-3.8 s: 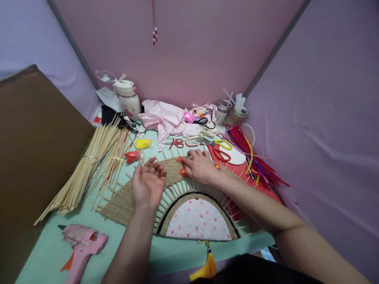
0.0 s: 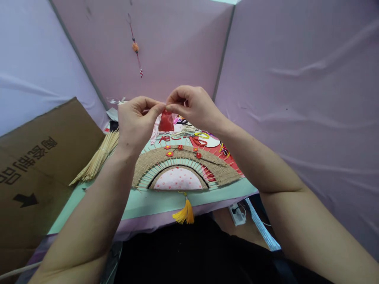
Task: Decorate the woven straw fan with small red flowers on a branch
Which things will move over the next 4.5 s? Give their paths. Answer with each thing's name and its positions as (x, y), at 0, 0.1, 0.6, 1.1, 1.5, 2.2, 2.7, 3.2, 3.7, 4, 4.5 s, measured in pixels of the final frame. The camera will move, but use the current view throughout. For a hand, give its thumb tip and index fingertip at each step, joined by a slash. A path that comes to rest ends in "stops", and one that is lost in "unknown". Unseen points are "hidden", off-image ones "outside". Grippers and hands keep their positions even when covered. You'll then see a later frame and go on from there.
small plastic bag of red clay: (166, 121) (166, 120) (162, 120) (152, 125) (147, 124) (124, 146) (130, 140) stops
small plastic bag of yellow clay: (140, 140) (140, 140) (140, 140) (140, 140) (140, 140) (140, 140) (140, 133) (153, 123) (152, 123) (149, 122) (148, 123)
left hand: (164, 106)/(162, 109) (165, 105)/(162, 108) (162, 104)/(156, 106) (149, 108)/(145, 112) (143, 106)/(142, 112) (120, 137)/(122, 139) (141, 126)/(142, 125) (151, 115)/(149, 116) (150, 114)/(149, 116) (147, 116)/(146, 116) (148, 116)/(147, 117)
right hand: (166, 106)/(168, 109) (166, 106)/(168, 109) (161, 104)/(164, 109) (153, 108)/(163, 112) (146, 110)/(149, 114) (135, 132)/(145, 136) (138, 128)/(143, 129) (152, 114)/(154, 117) stops

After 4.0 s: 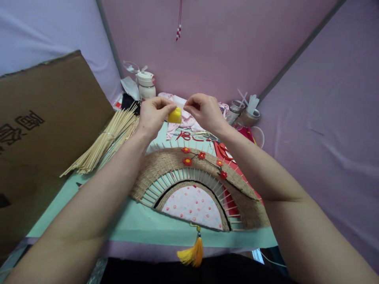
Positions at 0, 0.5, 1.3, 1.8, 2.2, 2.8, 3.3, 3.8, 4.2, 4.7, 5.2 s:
small plastic bag of yellow clay: (175, 115) (173, 116) (172, 123) (179, 124) (180, 118) (178, 117) (158, 124) (156, 127) stops
thin red strip: (197, 140) (197, 140) (197, 140) (197, 140) (197, 140) (197, 140) (197, 140) (197, 140) (197, 140) (205, 140) (219, 141)
left hand: (175, 106)/(174, 105) (175, 107)/(174, 108) (172, 111)/(170, 112) (178, 111)/(176, 113) (181, 107)/(178, 107) (181, 104)/(176, 105) (157, 115)/(154, 115) unknown
right hand: (184, 105)/(185, 110) (182, 108)/(182, 112) (176, 113)/(176, 116) (180, 111)/(180, 115) (189, 108)/(189, 112) (183, 104)/(185, 108) (163, 115)/(165, 120) (201, 118)/(199, 115) (213, 136)/(210, 138) (204, 135)/(203, 138) (222, 144)/(220, 147)

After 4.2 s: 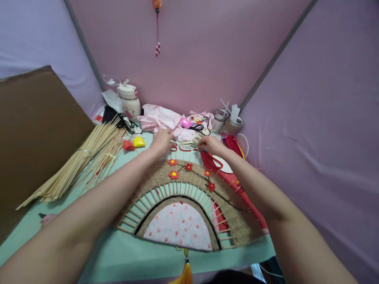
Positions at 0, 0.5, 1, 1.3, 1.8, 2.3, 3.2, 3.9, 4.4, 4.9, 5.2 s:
thin red strip: (184, 150) (191, 152) (202, 156) (199, 184) (192, 201) (185, 211) (184, 212) (185, 214) (185, 212) (188, 206) (190, 206)
left hand: (174, 142)/(175, 142) (185, 145)/(186, 147) (200, 151)/(199, 153) (192, 179)/(196, 181) (191, 201)/(189, 197) (190, 211)/(185, 201) (188, 209)/(184, 200) (186, 216)/(186, 206) (188, 212)/(187, 203) (186, 200)/(190, 200) (188, 202)/(192, 203)
right hand: (200, 147)/(198, 148) (191, 146)/(190, 148) (205, 158)/(204, 161) (199, 185)/(202, 187) (192, 201)/(193, 197) (186, 214)/(189, 200) (186, 212)/(188, 199) (185, 214)/(187, 202) (186, 211)/(187, 200) (190, 203)/(190, 200) (192, 202)/(193, 197)

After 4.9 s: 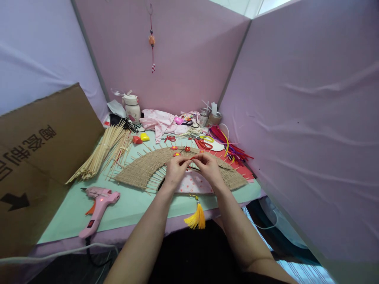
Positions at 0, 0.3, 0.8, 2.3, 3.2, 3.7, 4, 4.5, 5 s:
left hand: (190, 161)/(192, 160) (192, 163)/(194, 163) (193, 158)/(194, 163) (195, 165)/(192, 167) (187, 155)/(186, 156) (193, 158)/(190, 161) (195, 159)/(192, 163) (193, 158)/(192, 159) (195, 163)/(198, 160)

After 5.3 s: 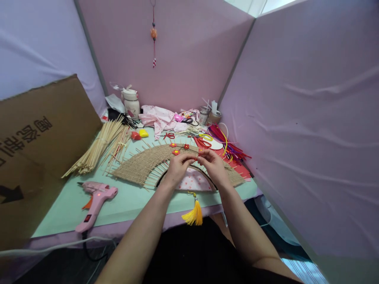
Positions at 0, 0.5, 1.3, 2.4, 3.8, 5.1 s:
thin red strip: (197, 158) (190, 153) (195, 162) (194, 162) (189, 155) (195, 161)
left hand: (194, 160)/(198, 158) (191, 154)/(190, 154) (197, 159)/(195, 163) (197, 161)/(195, 165) (188, 157)/(189, 158) (196, 160)/(194, 162)
right hand: (197, 157)/(200, 155) (192, 157)/(193, 157) (196, 160)/(195, 160) (197, 163)/(194, 162) (190, 154)/(191, 156) (195, 156)/(196, 159)

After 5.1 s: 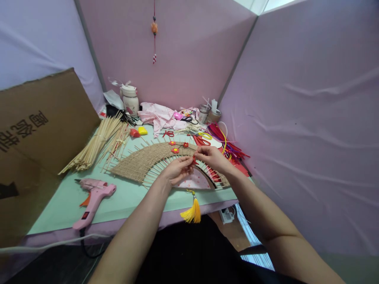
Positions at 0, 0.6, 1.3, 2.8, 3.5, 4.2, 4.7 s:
right hand: (194, 155)/(195, 158) (195, 159)/(197, 163) (194, 159)/(194, 162) (197, 160)/(193, 162) (200, 160)/(201, 159) (200, 160)/(203, 164) (200, 158)/(201, 162)

